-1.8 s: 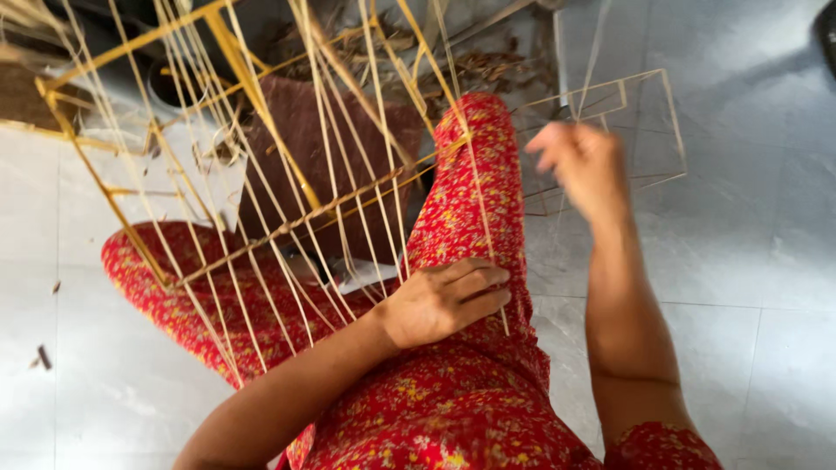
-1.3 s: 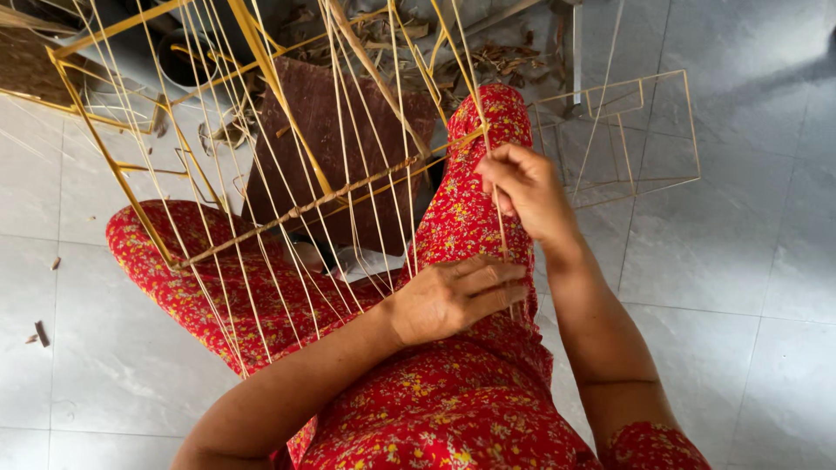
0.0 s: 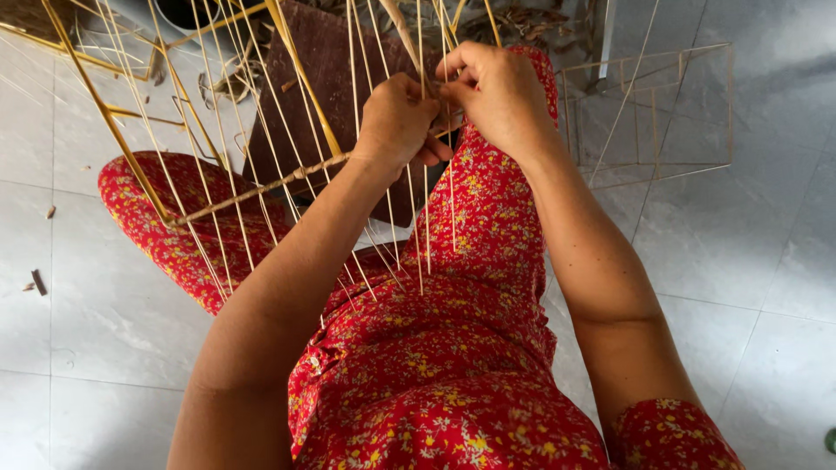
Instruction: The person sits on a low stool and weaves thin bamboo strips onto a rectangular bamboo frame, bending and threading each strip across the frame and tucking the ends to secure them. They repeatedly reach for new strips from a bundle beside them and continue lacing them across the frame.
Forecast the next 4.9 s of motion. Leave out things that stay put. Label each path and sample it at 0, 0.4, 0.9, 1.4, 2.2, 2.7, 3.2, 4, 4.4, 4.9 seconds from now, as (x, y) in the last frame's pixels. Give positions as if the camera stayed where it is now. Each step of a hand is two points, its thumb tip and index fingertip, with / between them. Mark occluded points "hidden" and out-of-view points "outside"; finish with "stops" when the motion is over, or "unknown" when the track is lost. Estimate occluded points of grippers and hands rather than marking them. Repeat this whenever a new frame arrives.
flat tan binding strip: (404, 37) (404, 37) (404, 37) (372, 27) (527, 109) (472, 40) (452, 139) (461, 134) (555, 177) (523, 114)
left hand: (436, 100)/(433, 101) (437, 102)/(432, 103) (432, 102)/(429, 96) (437, 108)/(454, 106) (458, 106)/(440, 99) (450, 102)/(453, 118) (446, 102)/(452, 117) (446, 99)/(454, 115) (441, 100)/(447, 89) (452, 118)/(459, 105)
right hand: (445, 89)/(443, 74) (445, 93)/(445, 75) (458, 135)/(449, 114) (431, 118)/(417, 101) (546, 53)/(501, 74) (488, 121)/(475, 111) (458, 168)/(461, 172) (474, 136)/(470, 134) (527, 85)/(513, 101) (525, 45)/(483, 62)

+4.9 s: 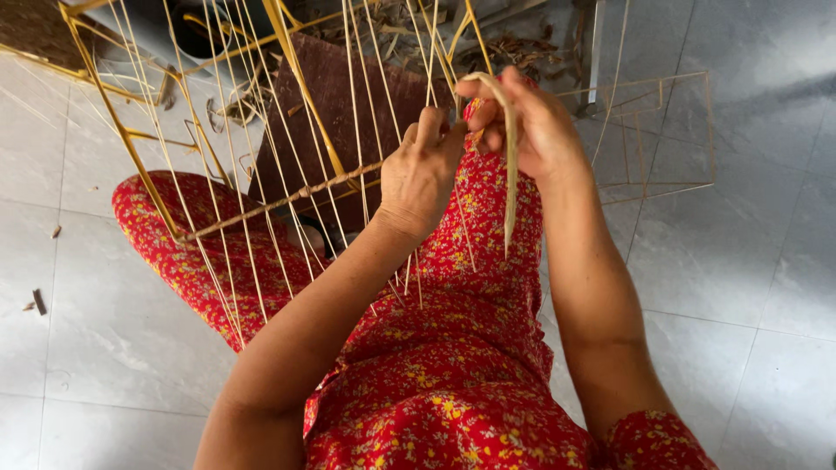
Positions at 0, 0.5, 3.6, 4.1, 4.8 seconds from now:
yellow rectangular frame with lashed strips: (277, 99) (278, 99) (286, 69) (282, 70) (275, 63)
flat tan binding strip: (511, 137) (462, 141) outside outside (429, 26)
right hand: (515, 75)/(476, 90) (464, 154)/(459, 147) (459, 109)/(458, 98) (458, 110)/(455, 98) (495, 101)/(485, 94)

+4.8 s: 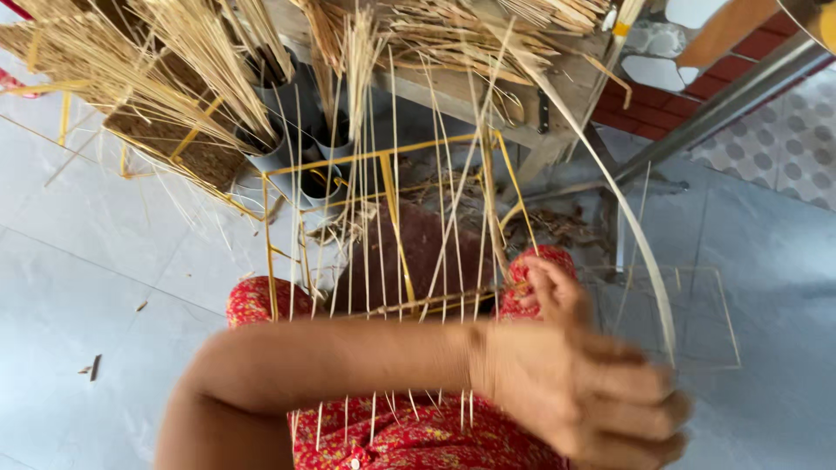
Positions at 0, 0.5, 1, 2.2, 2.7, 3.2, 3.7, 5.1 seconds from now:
yellow rectangular frame with lashed strips: (389, 228) (397, 233) (397, 238) (381, 258) stops
flat tan binding strip: (494, 215) (494, 215) (494, 215) (494, 215) (494, 215) (491, 239) (477, 235) (530, 313)
thin bamboo strip: (611, 183) (669, 278) (688, 299) (510, 297) (510, 300) (511, 305) (509, 299) (507, 312)
left hand: (626, 433)/(665, 423) (543, 445)/(572, 441) (490, 303)/(489, 284) (503, 278)/(501, 282) (503, 281)/(496, 280) (502, 286)/(506, 268) (504, 283)/(507, 270) (504, 278)/(504, 283)
right hand: (537, 272)/(529, 264) (656, 304)/(618, 282) (665, 295)/(651, 291) (506, 259)/(504, 253) (525, 261)/(526, 246) (505, 298)/(502, 267) (494, 295)/(493, 275) (543, 311)/(539, 307)

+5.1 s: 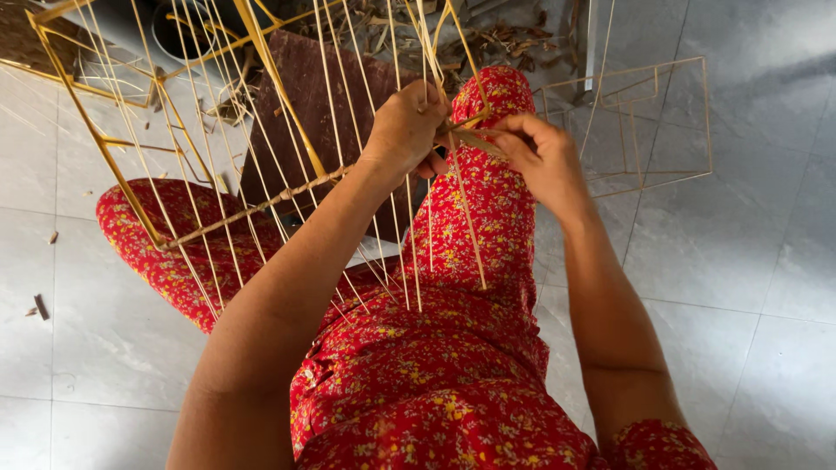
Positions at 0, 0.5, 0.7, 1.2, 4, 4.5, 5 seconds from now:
yellow rectangular frame with lashed strips: (259, 102) (264, 92) (262, 89) (256, 92) (231, 43) (230, 38) (225, 40)
flat tan binding strip: (481, 144) (572, 136) (469, 18) (460, 134) outside outside outside
thin bamboo strip: (453, 150) (464, 147) (461, 138) (451, 110) outside outside (443, 68)
left hand: (443, 102)/(444, 111) (456, 111)/(445, 104) (459, 99)/(452, 103) (449, 107)/(461, 122) unknown
right hand: (500, 139)/(495, 136) (508, 84)/(485, 95) (514, 57)/(480, 69) (478, 142)/(479, 133) (458, 72)/(457, 59) (458, 74)/(455, 59) (464, 72)/(462, 61)

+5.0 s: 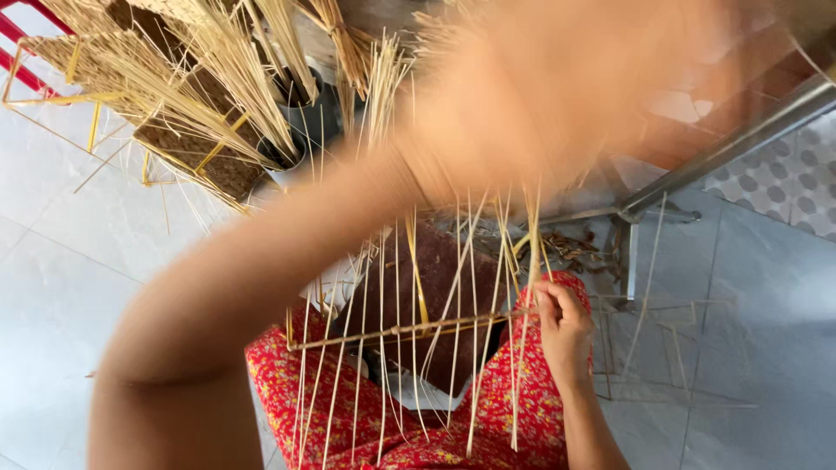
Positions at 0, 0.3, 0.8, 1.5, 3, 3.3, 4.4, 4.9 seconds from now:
yellow rectangular frame with lashed strips: (408, 248) (413, 270) (413, 270) (413, 270) (413, 270) (413, 270) (404, 270) (401, 270)
thin bamboo strip: (649, 277) (649, 277) (649, 277) (623, 302) (561, 310) (561, 311) (614, 288) (583, 274)
flat tan binding strip: (534, 235) (538, 271) (538, 271) (538, 271) (538, 271) (538, 271) (543, 266) (527, 259)
thin bamboo strip: hidden (713, 253) (689, 301) (656, 339) (572, 366) (568, 366) (519, 339) (519, 345)
right hand: (543, 294)/(543, 286) (630, 313)/(585, 306) (663, 375)/(647, 368) (640, 351)/(630, 354) (587, 281)/(559, 281) (593, 272)/(572, 288) (767, 299)/(745, 312) unknown

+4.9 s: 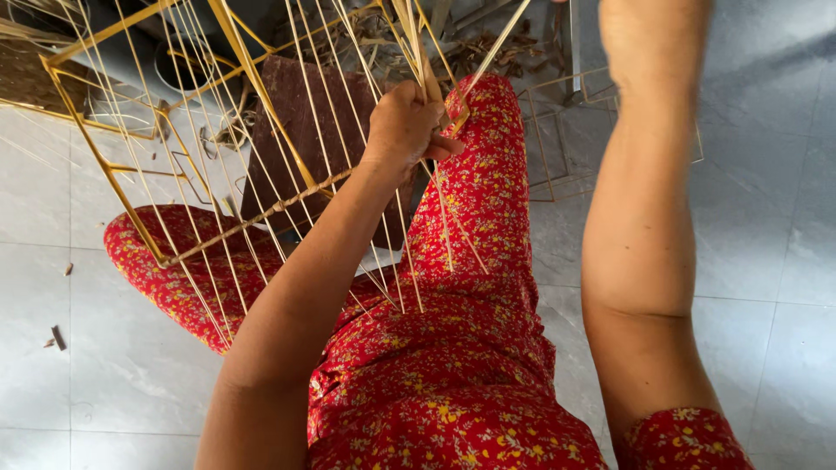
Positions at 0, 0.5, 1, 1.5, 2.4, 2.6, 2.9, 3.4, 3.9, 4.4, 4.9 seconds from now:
thin bamboo strip: (496, 50) (458, 71) (452, 131) (461, 151) (453, 137) (455, 142) (464, 155) (463, 165) (452, 118) (447, 111) (456, 137)
flat tan binding strip: (415, 46) (412, 52) (413, 62) (413, 55) (437, 131) (438, 133) (501, 174) (467, 79) (466, 144) (492, 128) (530, 113)
left hand: (439, 103)/(437, 109) (437, 101)/(437, 105) (439, 101)/(439, 105) (438, 108)/(435, 107) (441, 113)/(450, 114) (442, 106)/(451, 111) (440, 101)/(448, 112) (463, 125)/(455, 105) (463, 128)/(455, 138) (442, 98)/(436, 87) (456, 103)/(457, 88)

